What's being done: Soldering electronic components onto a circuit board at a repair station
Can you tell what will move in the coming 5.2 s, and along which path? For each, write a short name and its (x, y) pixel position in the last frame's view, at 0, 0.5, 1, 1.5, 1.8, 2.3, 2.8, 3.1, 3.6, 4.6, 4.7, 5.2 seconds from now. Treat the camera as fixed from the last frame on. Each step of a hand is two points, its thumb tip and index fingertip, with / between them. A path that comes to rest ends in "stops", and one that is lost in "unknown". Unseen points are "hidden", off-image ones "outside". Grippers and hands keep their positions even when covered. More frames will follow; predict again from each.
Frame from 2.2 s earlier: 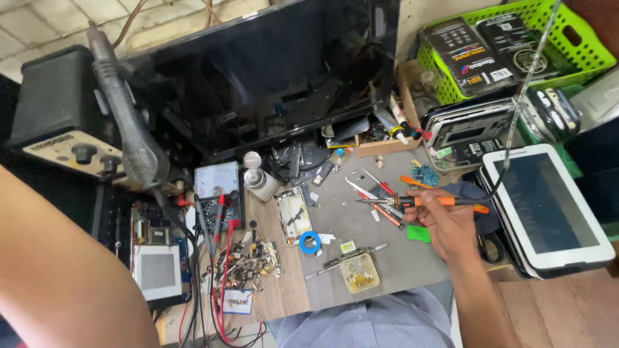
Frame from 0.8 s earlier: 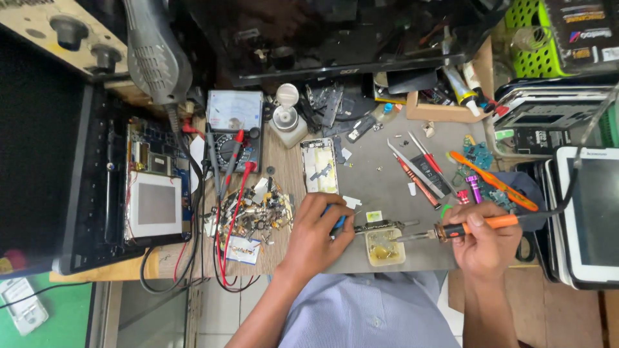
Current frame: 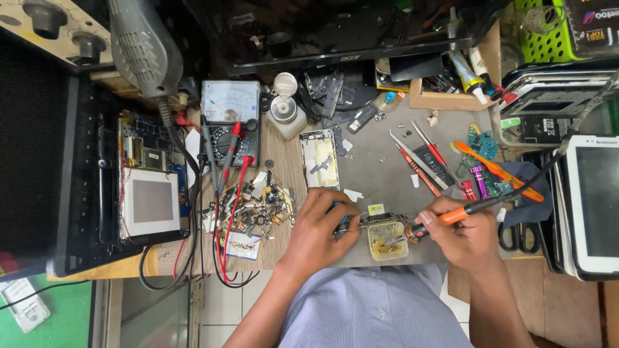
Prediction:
orange-handled soldering iron: (440, 220) (439, 218) (480, 215) (461, 196) (452, 204) (449, 202) stops
small plastic tub of yellow flux: (388, 241) (388, 241) (393, 237) (384, 181) stops
left hand: (357, 216)/(356, 216) (357, 218)/(358, 213) (393, 259)/(385, 213) (380, 200)/(380, 175) (379, 197)/(380, 172) (385, 200)/(388, 174) stops
right hand: (421, 210)/(424, 227) (420, 208)/(423, 226) (478, 202)/(467, 210) (467, 186)/(457, 190) (455, 192)/(447, 197) (449, 189)/(442, 195) stops

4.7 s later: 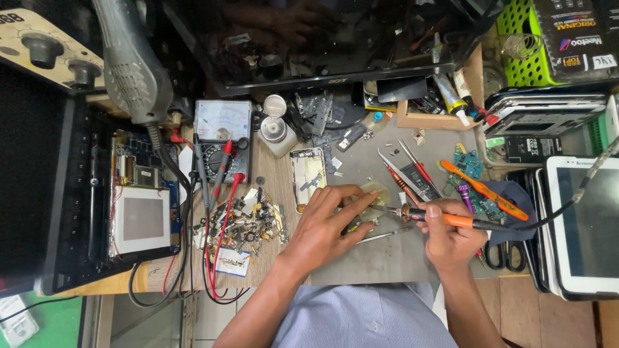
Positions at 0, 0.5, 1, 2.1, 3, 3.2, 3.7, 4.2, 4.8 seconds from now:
left hand: (372, 222)/(376, 196) (372, 222)/(376, 195) (372, 223)/(376, 196) (373, 222)/(377, 198) (372, 223)/(377, 198) (372, 223)/(377, 198) (372, 222)/(378, 197) (370, 221)/(372, 189) (373, 220)/(367, 183)
right hand: (433, 205)/(427, 211) (433, 204)/(427, 210) (433, 204)/(427, 209) (427, 208)/(423, 213) (425, 208)/(421, 214) (425, 208)/(420, 214) (427, 208)/(421, 212) (418, 212)/(416, 210) (413, 210)/(414, 207)

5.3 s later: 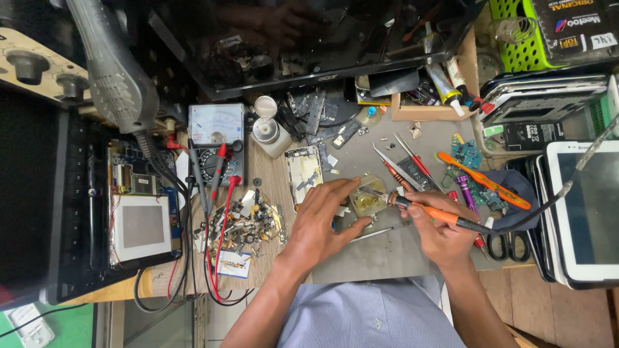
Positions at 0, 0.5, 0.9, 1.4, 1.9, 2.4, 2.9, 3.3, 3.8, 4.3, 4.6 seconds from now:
orange-handled soldering iron: (422, 208) (424, 209) (421, 209) (421, 211) (421, 211) (424, 223) (423, 217) (421, 228) (412, 225) stops
right hand: (409, 204)/(410, 201) (411, 205)/(411, 202) (410, 207)/(411, 201) (410, 207)/(410, 202) (408, 209)/(410, 204) (413, 212)/(413, 210) (415, 209)/(415, 209) (410, 219)/(413, 218) (398, 214)/(400, 215) stops

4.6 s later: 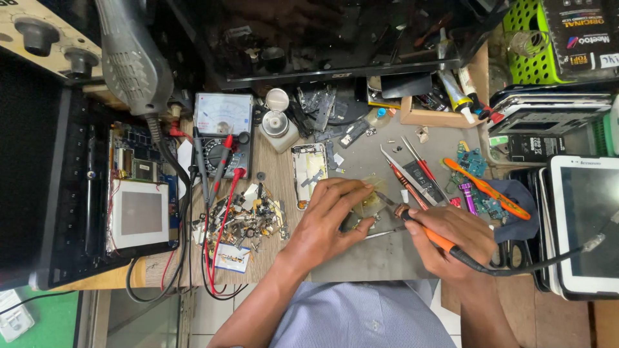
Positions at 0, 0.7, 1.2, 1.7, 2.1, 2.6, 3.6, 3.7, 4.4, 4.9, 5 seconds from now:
orange-handled soldering iron: (422, 228) (421, 225) (422, 225) (425, 226) (424, 226) (417, 223) (421, 213) (421, 213) (425, 215) (415, 223) (409, 224)
right hand: (410, 213)/(411, 216) (410, 215)/(410, 215) (410, 213)/(410, 213) (413, 212)/(414, 214) (412, 213)/(413, 216) (405, 211)/(405, 207) (405, 202)/(409, 201) (405, 203)/(410, 201) (409, 208)/(414, 206) (402, 214)/(407, 209) (400, 215)/(404, 210)

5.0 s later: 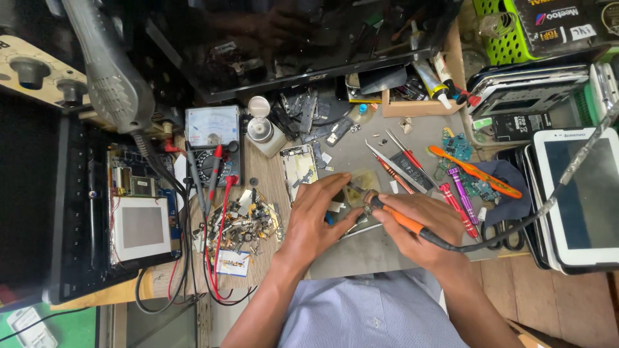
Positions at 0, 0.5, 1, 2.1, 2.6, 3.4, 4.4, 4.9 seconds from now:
orange-handled soldering iron: (393, 212) (408, 208) (405, 211) (407, 213) (409, 210) (409, 212) (395, 216) (397, 214)
right hand: (383, 204)/(386, 199) (392, 202)/(394, 197) (389, 202)/(391, 196) (394, 203)/(396, 200) (396, 200)/(397, 197) (396, 203)/(398, 201) (382, 208)/(383, 205) (381, 210)/(382, 203)

